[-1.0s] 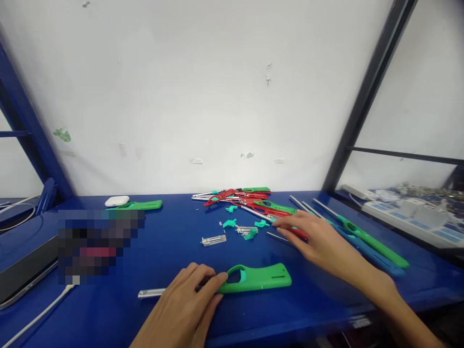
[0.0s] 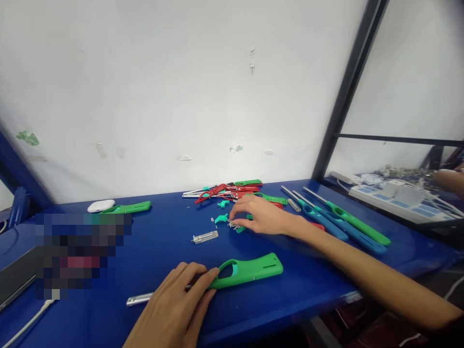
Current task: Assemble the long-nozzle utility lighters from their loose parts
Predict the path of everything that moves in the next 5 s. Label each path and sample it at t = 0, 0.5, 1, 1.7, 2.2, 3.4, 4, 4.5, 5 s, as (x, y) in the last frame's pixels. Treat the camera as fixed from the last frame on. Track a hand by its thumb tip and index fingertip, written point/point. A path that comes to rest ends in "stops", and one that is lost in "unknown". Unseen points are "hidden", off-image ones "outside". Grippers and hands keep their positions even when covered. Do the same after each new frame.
tiny silver screw: hidden hidden hidden hidden hidden hidden (232, 219) (275, 253) (275, 257)
left hand: (208, 289)/(220, 268) (209, 290)/(221, 270) (210, 291)/(222, 271) (211, 291)/(221, 271) (212, 290)/(221, 271) (208, 292)/(221, 283) (212, 290)/(225, 273) (212, 293)/(222, 273) (212, 294)/(222, 268)
right hand: (232, 224)/(230, 224) (234, 226)/(234, 231) (228, 216)/(229, 219) (231, 218)/(226, 222) (230, 221)/(230, 222) (228, 235)/(230, 236) (233, 217)/(235, 222) (278, 253)/(283, 256) (281, 260)/(284, 264)

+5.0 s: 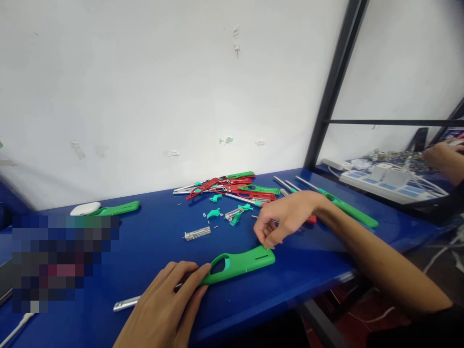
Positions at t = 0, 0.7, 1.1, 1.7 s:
right hand: (272, 251)/(275, 255) (269, 263)/(274, 248) (269, 262)/(270, 247) (268, 257)/(271, 247)

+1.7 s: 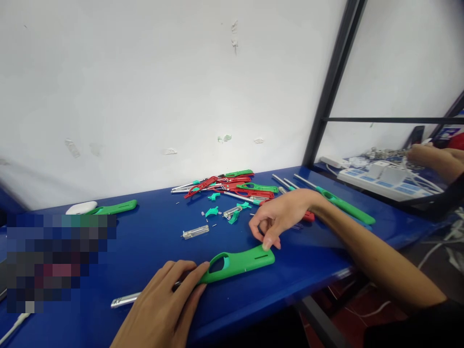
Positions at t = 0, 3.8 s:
green long-nozzle utility lighter: (204, 276) (193, 270)
left hand: (201, 288)/(211, 264) (193, 284)/(199, 256)
right hand: (266, 255)/(270, 244) (243, 220)/(224, 183)

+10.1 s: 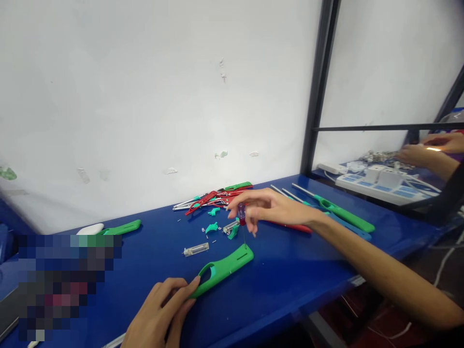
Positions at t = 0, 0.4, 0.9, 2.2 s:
right hand: (243, 214)/(233, 210) (237, 222)/(235, 207) (235, 218)/(236, 214) (228, 286)/(208, 274)

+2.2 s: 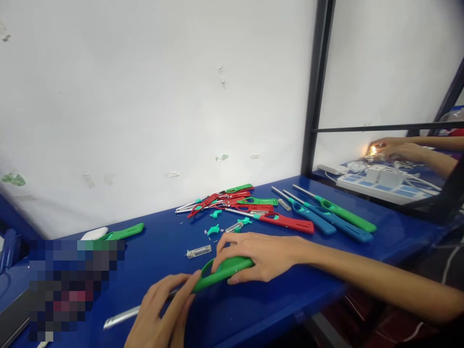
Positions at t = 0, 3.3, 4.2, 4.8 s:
green long-nozzle utility lighter: (194, 285) (210, 323) (268, 218) (271, 216)
right hand: (231, 287)/(211, 276) (253, 338)/(219, 339) (284, 234)/(287, 217) (285, 235)/(301, 232)

